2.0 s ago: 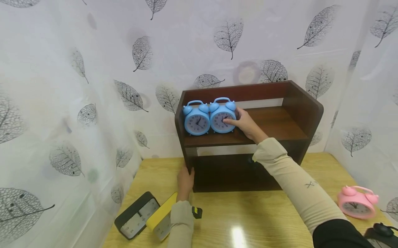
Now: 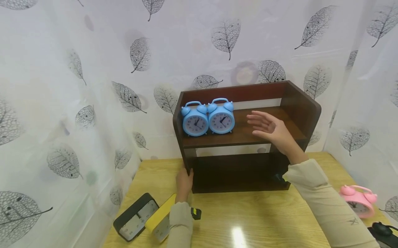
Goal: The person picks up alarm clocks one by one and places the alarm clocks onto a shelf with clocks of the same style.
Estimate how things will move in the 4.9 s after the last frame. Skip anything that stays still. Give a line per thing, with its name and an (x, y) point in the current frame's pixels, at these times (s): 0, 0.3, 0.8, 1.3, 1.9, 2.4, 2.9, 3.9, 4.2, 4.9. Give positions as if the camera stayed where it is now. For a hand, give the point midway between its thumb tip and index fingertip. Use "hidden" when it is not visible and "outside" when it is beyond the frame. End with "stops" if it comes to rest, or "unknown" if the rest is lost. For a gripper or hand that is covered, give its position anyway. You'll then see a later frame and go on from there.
pink twin-bell alarm clock: (359, 202) (359, 202) (359, 202) (359, 202) (359, 202) (359, 202) (359, 202) (355, 200) (353, 201) (341, 200)
right hand: (253, 122) (263, 131) (280, 148) (297, 160) (326, 169) (347, 174) (359, 177) (352, 194) (354, 194) (341, 195)

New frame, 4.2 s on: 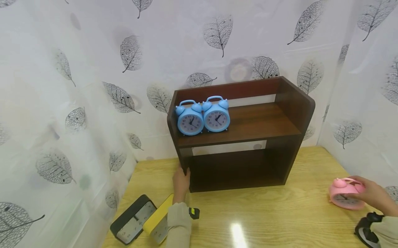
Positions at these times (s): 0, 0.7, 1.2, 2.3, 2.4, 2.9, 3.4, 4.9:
pink twin-bell alarm clock: (348, 194) (336, 194) (330, 193) (326, 193) (326, 193) (325, 193) (325, 193) (319, 193)
right hand: (348, 187) (336, 188) (330, 184) (332, 186) (334, 185) (328, 193) (322, 189) (319, 192)

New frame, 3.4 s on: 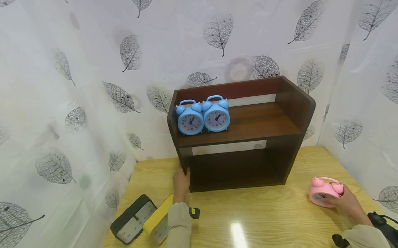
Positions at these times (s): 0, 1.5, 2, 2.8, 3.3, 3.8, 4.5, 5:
pink twin-bell alarm clock: (326, 193) (319, 193) (317, 193) (315, 193) (310, 189) (300, 184) (284, 177) (280, 171)

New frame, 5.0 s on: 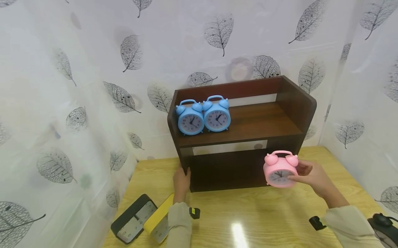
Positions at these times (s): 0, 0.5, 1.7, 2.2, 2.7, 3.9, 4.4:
pink twin-bell alarm clock: (280, 171) (281, 158) (264, 121) (258, 114) (252, 112) (246, 113) (245, 112)
right hand: (287, 170) (289, 157) (271, 117) (263, 109) (257, 108) (252, 108) (251, 107)

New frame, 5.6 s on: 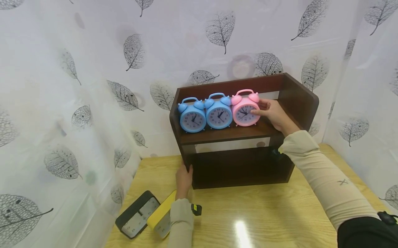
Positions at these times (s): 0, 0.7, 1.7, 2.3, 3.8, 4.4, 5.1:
right hand: (251, 105) (252, 104) (251, 105) (255, 105) (273, 124) (275, 141) (291, 156)

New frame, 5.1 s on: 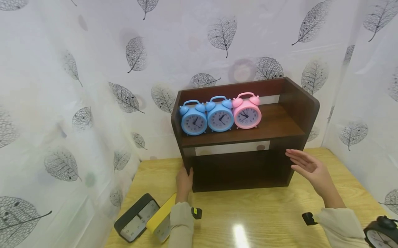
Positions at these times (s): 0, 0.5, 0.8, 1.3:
right hand: (292, 159) (326, 169) (339, 176) (374, 190)

